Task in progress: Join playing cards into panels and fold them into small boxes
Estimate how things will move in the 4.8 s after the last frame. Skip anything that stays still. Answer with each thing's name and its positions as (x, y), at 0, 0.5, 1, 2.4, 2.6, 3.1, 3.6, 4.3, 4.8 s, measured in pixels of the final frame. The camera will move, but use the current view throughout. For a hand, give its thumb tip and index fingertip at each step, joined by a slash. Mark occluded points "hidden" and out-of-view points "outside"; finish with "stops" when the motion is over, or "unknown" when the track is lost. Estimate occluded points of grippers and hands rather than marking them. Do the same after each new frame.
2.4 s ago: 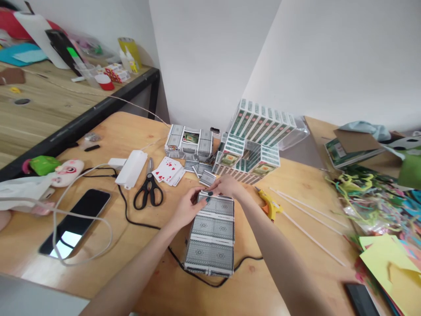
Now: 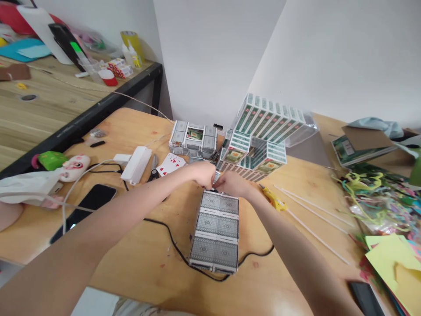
left hand: (208, 189)/(208, 190) (206, 187)/(206, 192) (207, 188)/(206, 194) (206, 190)/(205, 195) (207, 189)/(204, 194) (206, 191)/(208, 195) (202, 194)/(209, 193) (209, 200)/(214, 195) (212, 199)/(212, 198)
right hand: (218, 189)/(213, 189) (217, 188)/(213, 189) (221, 188)/(212, 190) (218, 191)/(214, 196) (216, 192)/(216, 196) (220, 197)/(214, 196) (217, 196)/(211, 194) (228, 205)/(222, 195) (225, 204)/(217, 200)

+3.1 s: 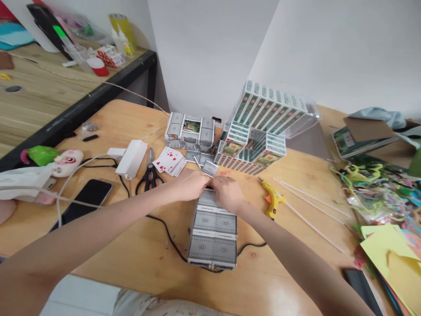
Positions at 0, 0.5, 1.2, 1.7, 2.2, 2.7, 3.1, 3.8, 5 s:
grey patterned playing-card box: (214, 228) (213, 227) (213, 231) (213, 231) (213, 231) (215, 238) (223, 205) (221, 219) (222, 209)
left hand: (203, 185)/(206, 188) (200, 187)/(207, 187) (207, 193)/(212, 189) (210, 193)/(210, 192) (209, 189)/(209, 189) (210, 190)/(210, 189) (203, 209)/(210, 174) (203, 224)/(211, 199) (209, 219)/(224, 185)
right hand: (218, 190)/(212, 190) (215, 190)/(210, 187) (226, 198)/(220, 189) (223, 197)/(215, 193) (224, 195)/(218, 191) (233, 191)/(230, 196) (232, 219)/(249, 178) (222, 241)/(233, 198) (226, 224)/(226, 193)

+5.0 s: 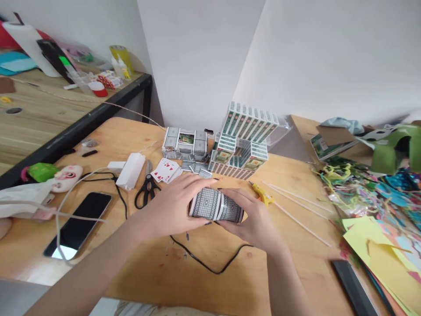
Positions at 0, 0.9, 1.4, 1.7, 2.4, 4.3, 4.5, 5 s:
grey patterned playing-card box: (216, 206) (201, 203) (200, 200) (201, 199) (199, 209) (199, 207) (199, 208) (208, 208)
red hearts playing card: (165, 170) (165, 170) (165, 170) (165, 170) (165, 170) (242, 203) (234, 203) (244, 199)
left hand: (205, 217)/(216, 186) (205, 214)/(217, 185) (180, 194)/(182, 173) (182, 196)/(184, 179) (181, 193)/(181, 200) (175, 187)/(176, 183) (182, 188)/(183, 191) (187, 195)/(188, 185)
right hand: (220, 220)/(218, 193) (220, 219)/(221, 195) (226, 212)/(228, 191) (226, 207)/(224, 191) (227, 203)/(221, 204) (246, 200)/(243, 198) (240, 198)/(235, 196) (249, 195)/(244, 191)

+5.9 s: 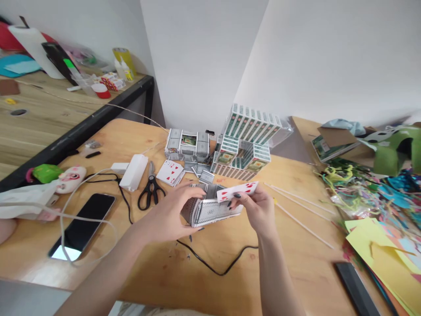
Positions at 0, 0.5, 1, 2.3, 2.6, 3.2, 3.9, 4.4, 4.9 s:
grey patterned playing-card box: (210, 208) (211, 209) (214, 209) (217, 209) (217, 209) (214, 207) (211, 208) (213, 208) (211, 198)
red hearts playing card: (237, 191) (228, 188) (220, 189) (218, 195) (217, 194) (214, 195) (220, 206) (213, 210) (202, 219)
left hand: (197, 225)/(203, 197) (197, 227)/(206, 195) (199, 226)/(210, 181) (198, 223)/(206, 202) (199, 222)/(207, 199) (198, 220)/(208, 194) (199, 222)/(205, 194) (200, 223)/(203, 194) (198, 209)/(203, 201)
right hand: (237, 192)/(238, 194) (230, 188)/(232, 190) (225, 187)/(226, 190) (229, 187)/(231, 196) (229, 188)/(230, 195) (229, 195)/(224, 198) (214, 237)/(218, 205) (218, 221)/(212, 214) (211, 222)/(202, 224)

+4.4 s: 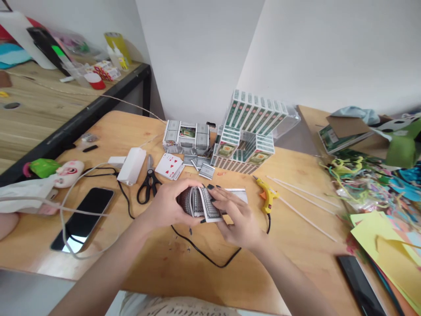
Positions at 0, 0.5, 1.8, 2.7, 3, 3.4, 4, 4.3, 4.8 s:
grey patterned playing-card box: (212, 203) (210, 192) (199, 187) (196, 187) (196, 185) (197, 185) (193, 186) stops
red hearts playing card: (212, 205) (201, 214) (200, 209) (197, 207) (198, 207) (198, 207) (196, 208) (197, 208) (196, 212)
left hand: (199, 218)/(201, 188) (196, 204)/(202, 195) (194, 215)/(193, 210) (197, 205)/(188, 203) (195, 198)/(187, 206) (193, 194)/(185, 205) (192, 210)/(185, 216) (192, 204)/(180, 215) (192, 199)/(181, 211)
right hand: (217, 216)/(210, 209) (210, 217)/(201, 219) (207, 207)/(210, 224) (205, 206)/(210, 220) (206, 206)/(211, 220) (206, 205)/(212, 219) (204, 207)/(208, 221) (205, 205)/(209, 215) (207, 209)/(207, 204)

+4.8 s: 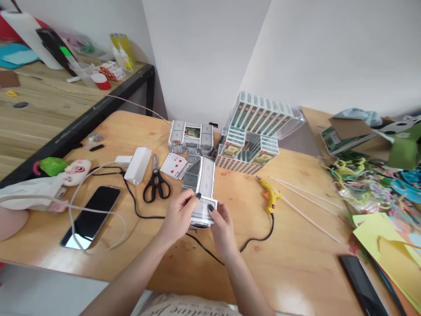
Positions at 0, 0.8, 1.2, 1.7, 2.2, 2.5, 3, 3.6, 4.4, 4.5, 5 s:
grey patterned playing-card box: (200, 186) (233, 190) (233, 193) stops
left hand: (199, 198)/(189, 209) (210, 217)/(212, 196) (206, 217)/(212, 202) (208, 213)/(212, 197) (209, 215)/(212, 194) (208, 212)/(212, 196) (209, 213)/(214, 199) (208, 215)/(213, 197) (206, 216)/(210, 215) stops
right hand: (214, 208)/(212, 203) (237, 203)/(235, 192) (237, 203)/(235, 193) (238, 203)/(237, 193) (238, 202)/(236, 194) (237, 201)/(236, 193) (237, 201)/(238, 192) (237, 201)/(237, 192) (235, 202)/(236, 192) (235, 203)/(236, 192) (235, 203)/(236, 196)

